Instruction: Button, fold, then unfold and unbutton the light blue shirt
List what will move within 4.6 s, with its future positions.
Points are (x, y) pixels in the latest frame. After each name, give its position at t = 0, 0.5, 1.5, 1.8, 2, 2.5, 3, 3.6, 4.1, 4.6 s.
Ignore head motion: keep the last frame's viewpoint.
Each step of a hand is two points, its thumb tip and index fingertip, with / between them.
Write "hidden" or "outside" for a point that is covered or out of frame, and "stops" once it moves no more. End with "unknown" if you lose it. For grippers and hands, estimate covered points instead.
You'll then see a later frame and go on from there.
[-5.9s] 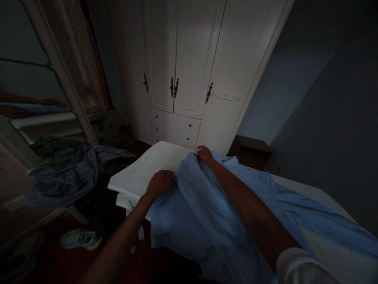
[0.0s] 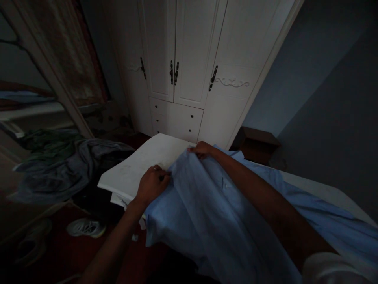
light blue shirt: (221, 211) (225, 216) (225, 217) (224, 217) (224, 216) (226, 221) (226, 220) (230, 226) (233, 231) (235, 232)
left hand: (169, 175)/(171, 175) (168, 175)/(170, 172) (176, 177)/(169, 172) (176, 178)/(170, 171) (175, 178)/(170, 171) (194, 212)/(194, 208) (209, 234)/(199, 240) (231, 278)/(219, 270) (248, 280)/outside outside
right hand: (188, 154)/(195, 154) (200, 162)/(199, 161) (220, 214)/(223, 216) (231, 211)/(229, 215) (229, 220)/(230, 217) (232, 210)/(234, 210) (236, 220)/(237, 209) (242, 219)/(238, 212) (242, 219)/(238, 212) (249, 216)/(243, 206)

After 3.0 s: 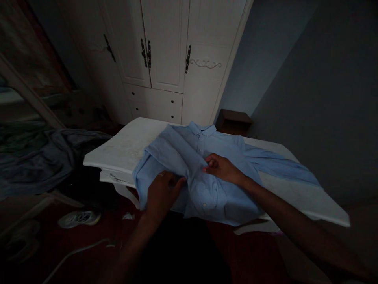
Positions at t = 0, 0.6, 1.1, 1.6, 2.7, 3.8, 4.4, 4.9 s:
left hand: (184, 179)/(177, 185) (197, 197)/(192, 199) (206, 194)/(202, 204) (200, 205)/(201, 215) (201, 206)/(194, 214) (219, 227)/(216, 217) (221, 230)/(221, 229) (224, 229)/(217, 223)
right hand: (204, 170)/(206, 164) (209, 169)/(208, 166) (209, 169)/(208, 166) (213, 164)/(210, 160) (223, 182)/(225, 183) (231, 221)/(225, 206) (235, 206)/(228, 193) (224, 184)/(221, 176)

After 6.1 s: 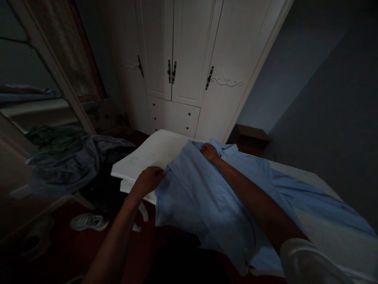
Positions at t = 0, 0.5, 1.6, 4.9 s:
light blue shirt: (220, 199) (220, 199) (219, 196) (217, 180)
left hand: (165, 173)/(165, 176) (166, 193)/(157, 197) (141, 197)/(153, 202) (244, 181)/(240, 170)
right hand: (202, 150)/(201, 150) (201, 148)/(201, 149) (211, 144)/(207, 150) outside/(362, 214)

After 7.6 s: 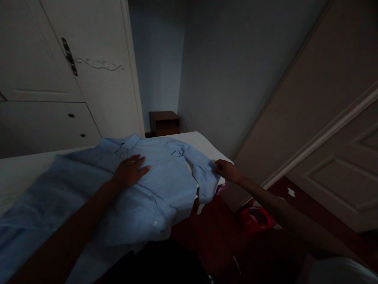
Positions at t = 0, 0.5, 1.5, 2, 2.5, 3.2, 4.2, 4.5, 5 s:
light blue shirt: (112, 194) (109, 197) (99, 207) (97, 210) (104, 202) (118, 197) (117, 200) (116, 201) (115, 204)
left hand: (148, 168)/(144, 159) (148, 168)/(144, 159) (209, 185)/(188, 149) (172, 153)/(156, 149) (143, 150)/(141, 152) (103, 187)/(104, 177) (103, 247)/(106, 253) (85, 247)/(96, 241) (81, 245)/(87, 254)
right hand: (214, 170)/(214, 165) (219, 147)/(223, 151) (181, 127)/(180, 126) (154, 142)/(157, 137) (184, 146)/(174, 133) (172, 151)/(163, 143) (178, 166)/(172, 159) (178, 163)/(173, 157) (179, 163)/(175, 161)

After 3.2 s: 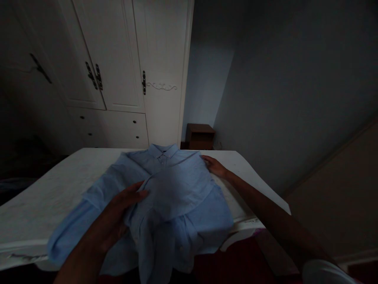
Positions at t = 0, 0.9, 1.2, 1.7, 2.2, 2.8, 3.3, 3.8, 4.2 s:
light blue shirt: (155, 201) (154, 205) (153, 206) (151, 208) (153, 209) (153, 210) (156, 208) (155, 199) (155, 197)
left hand: (149, 192)/(150, 181) (138, 252)/(137, 257) (126, 245)/(133, 241) (124, 240)/(124, 250) (121, 250)/(123, 260) (119, 258)/(119, 249) (181, 162)/(184, 164) (198, 150)/(191, 151) (195, 151)/(195, 150)
right hand: (207, 167)/(200, 157) (212, 186)/(207, 176) (212, 182)/(208, 174) (214, 182)/(209, 179) (213, 183)/(210, 179) (215, 184)/(213, 179) (215, 184)/(214, 180) (216, 183)/(214, 182) (217, 184)/(217, 187)

